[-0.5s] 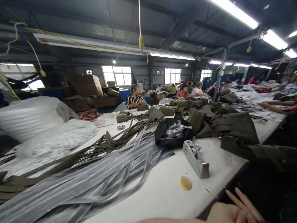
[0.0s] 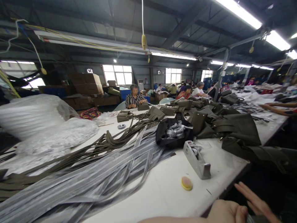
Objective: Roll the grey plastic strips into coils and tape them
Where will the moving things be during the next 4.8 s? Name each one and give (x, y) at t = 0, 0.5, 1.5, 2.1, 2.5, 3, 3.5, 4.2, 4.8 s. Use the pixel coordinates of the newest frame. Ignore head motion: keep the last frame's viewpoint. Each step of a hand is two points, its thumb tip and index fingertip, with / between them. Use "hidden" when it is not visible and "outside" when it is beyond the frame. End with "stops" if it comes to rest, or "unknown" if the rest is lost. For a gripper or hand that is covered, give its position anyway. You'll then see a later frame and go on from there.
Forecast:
translucent grey plastic sleeve strip: hidden (247, 219) (251, 206) (267, 209) (261, 186) (258, 181) (269, 180) (292, 182) outside
olive leather strap: (259, 219) (271, 216) (273, 197) (290, 185) (286, 162) outside outside outside hidden
left hand: (246, 209)/outside (239, 201)/outside (247, 191)/(248, 211) (261, 187)/(263, 207) (256, 165)/(258, 182) (273, 142)/(271, 161) (278, 119)/(282, 141) (295, 104)/outside (273, 136)/outside

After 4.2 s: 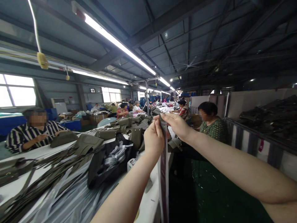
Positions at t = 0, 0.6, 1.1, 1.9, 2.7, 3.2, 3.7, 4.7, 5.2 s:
translucent grey plastic sleeve strip: (164, 164) (168, 166) (191, 217) outside outside outside outside outside (231, 205)
left hand: (158, 121)/(163, 130) (155, 141)/(174, 158) outside outside outside outside outside outside (192, 188)/(193, 191)
right hand: (161, 114)/(157, 121) (166, 145)/(162, 158) (187, 149)/(185, 148) (173, 222)/outside (214, 220)/outside outside outside outside outside

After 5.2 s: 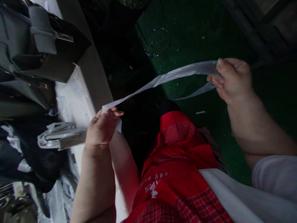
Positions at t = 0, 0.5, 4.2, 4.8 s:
translucent grey plastic sleeve strip: (162, 79) (171, 103) (97, 218) (108, 207)
pink thread snips with tied ribbon: hidden hidden (19, 139) (115, 169)
left hand: (110, 110)/(115, 110) (146, 131)/(143, 120) outside/(97, 203) (107, 218)/(106, 191)
right hand: (217, 60)/(218, 71) (198, 98)/(196, 99) outside (110, 191)/(115, 180)

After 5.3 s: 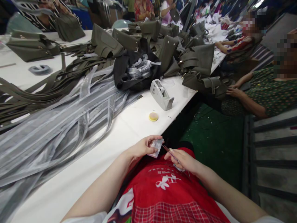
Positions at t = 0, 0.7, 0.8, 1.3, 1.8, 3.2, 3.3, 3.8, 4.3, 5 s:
translucent grey plastic sleeve strip: (156, 147) (156, 151) (156, 151) (156, 151) (156, 151) (167, 146) (173, 157) (180, 157) (190, 127) (191, 143)
pink thread snips with tied ribbon: (170, 152) (168, 153) (168, 153) (168, 153) (169, 152) (173, 93) stops
left hand: (159, 153)/(162, 139) (159, 157)/(164, 142) (159, 157)/(164, 142) (160, 156)/(164, 141) (160, 157)/(164, 141) (166, 164)/(171, 146) (170, 172)/(178, 158) (179, 161)/(179, 162) (168, 138)/(165, 131) (177, 160)/(174, 164)
right hand: (169, 149)/(166, 159) (163, 148)/(161, 158) (163, 148)/(161, 158) (163, 148)/(161, 156) (163, 148)/(165, 157) (180, 157)/(173, 148) (175, 161)/(167, 146) (181, 149)/(180, 150) (215, 122)/(211, 118) (214, 123)/(210, 118)

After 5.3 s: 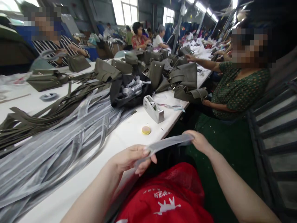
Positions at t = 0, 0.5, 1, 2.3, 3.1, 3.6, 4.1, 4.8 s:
translucent grey plastic sleeve strip: (166, 143) (130, 132) (139, 139) (160, 155) (162, 148) (135, 144) (149, 148) (146, 146)
left hand: (150, 151)/(155, 160) (83, 98)/(86, 89) (120, 116)/(122, 113) (158, 147)/(155, 167) (158, 151)/(154, 164) (117, 122)/(132, 124) (143, 139)/(150, 159) (150, 149)/(146, 155)
right hand: (185, 137)/(182, 138) (157, 165)/(156, 181) unknown

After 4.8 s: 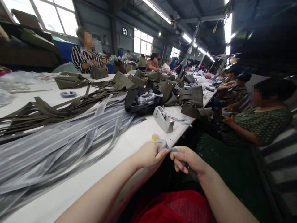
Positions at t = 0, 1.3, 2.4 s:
translucent grey plastic sleeve strip: (163, 147) (159, 150) (154, 155)
left hand: (168, 150)/(161, 157) (156, 133)/(163, 146) (158, 145)/(159, 148)
right hand: (172, 153)/(170, 160) (160, 150)/(158, 156) (154, 156)/(155, 155)

